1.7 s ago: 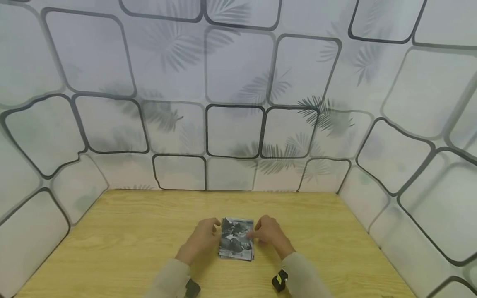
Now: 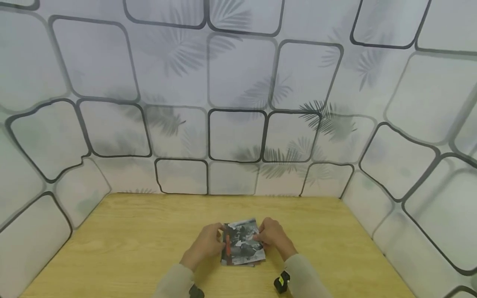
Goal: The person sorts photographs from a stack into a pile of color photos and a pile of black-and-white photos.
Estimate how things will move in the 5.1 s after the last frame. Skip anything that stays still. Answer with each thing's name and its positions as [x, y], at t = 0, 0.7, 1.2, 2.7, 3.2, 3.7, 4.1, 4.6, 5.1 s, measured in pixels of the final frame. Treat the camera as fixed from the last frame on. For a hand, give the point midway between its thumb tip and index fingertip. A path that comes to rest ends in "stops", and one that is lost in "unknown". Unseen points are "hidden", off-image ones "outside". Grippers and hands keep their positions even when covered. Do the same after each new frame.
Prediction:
black-and-white group photo: [245, 242] [240, 235] [229, 235] [190, 239] [186, 240] [179, 241] [177, 240] stops
left hand: [225, 236] [227, 228] [217, 230] [178, 234] [174, 236] [168, 236] [166, 235] [166, 235] [193, 232]
right hand: [258, 237] [251, 229] [243, 226] [205, 232] [202, 234] [195, 236] [192, 235] [194, 236] [216, 228]

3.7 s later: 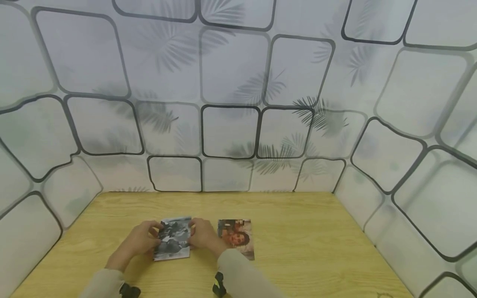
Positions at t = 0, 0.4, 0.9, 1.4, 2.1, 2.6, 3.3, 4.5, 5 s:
left hand: [162, 235] [160, 234] [160, 234] [187, 229] [211, 230] [218, 231] [225, 232] stops
right hand: [190, 234] [187, 233] [189, 234] [211, 225] [235, 223] [249, 227] [252, 231] stops

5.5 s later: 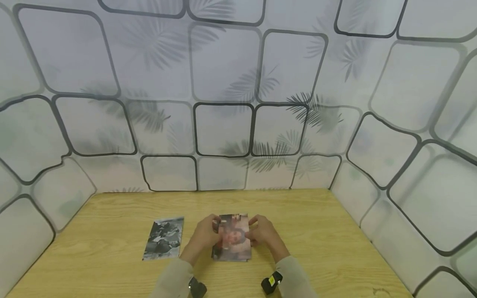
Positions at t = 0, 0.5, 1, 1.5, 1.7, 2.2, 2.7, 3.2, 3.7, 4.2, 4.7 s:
color photo of woman in red: [233, 238] [239, 234] [251, 228] [262, 227] [267, 226] [280, 229] [282, 232] stops
left hand: [220, 227] [227, 226] [236, 225] [249, 223] [254, 223] [265, 228] [267, 230] [272, 231] [273, 231] [269, 227] [252, 225]
right hand: [246, 229] [252, 224] [262, 221] [274, 221] [279, 221] [291, 224] [295, 226] [297, 227] [298, 225] [290, 220] [270, 220]

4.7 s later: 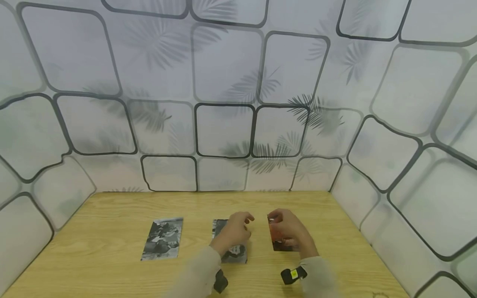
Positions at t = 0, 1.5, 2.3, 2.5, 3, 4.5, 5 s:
black-and-white photo of two people: [233, 248] [232, 240] [225, 245] [224, 245] [224, 243] [220, 232] [211, 230]
left hand: [251, 226] [217, 232] [216, 233] [215, 233] [216, 233] [216, 229] [207, 227]
right hand: [269, 221] [245, 234] [246, 233] [246, 233] [243, 236] [241, 227] [232, 227]

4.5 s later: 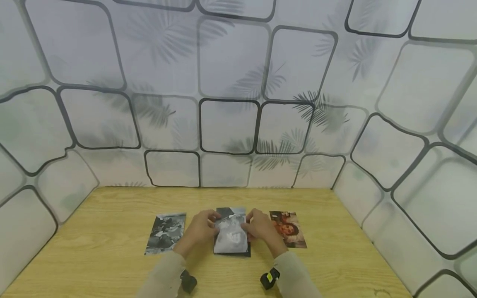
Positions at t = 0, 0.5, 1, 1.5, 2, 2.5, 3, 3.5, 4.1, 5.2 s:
black-and-white photo of two people: [231, 230] [221, 228] [209, 229] [194, 230] [180, 230] [171, 230] [167, 230] [166, 231] stops
left hand: [219, 225] [210, 223] [198, 224] [183, 225] [169, 224] [160, 225] [156, 227] [154, 227] [153, 230] [184, 223]
right hand: [244, 223] [235, 223] [223, 224] [208, 224] [195, 225] [187, 229] [182, 231] [179, 232] [179, 234] [194, 227]

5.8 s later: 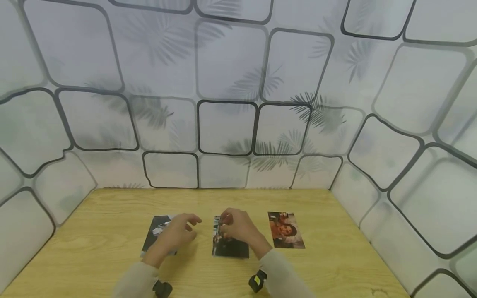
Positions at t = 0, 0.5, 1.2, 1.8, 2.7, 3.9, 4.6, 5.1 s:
color photo of man in dark suit: [229, 242] [229, 242] [229, 233] [231, 234] [230, 235] [232, 234] [235, 228] [243, 225]
left hand: [198, 228] [209, 229] [217, 229] [220, 229] [221, 230] [222, 229] [223, 222] [230, 222]
right hand: [221, 223] [228, 225] [237, 225] [243, 226] [246, 229] [246, 229] [247, 220] [254, 219]

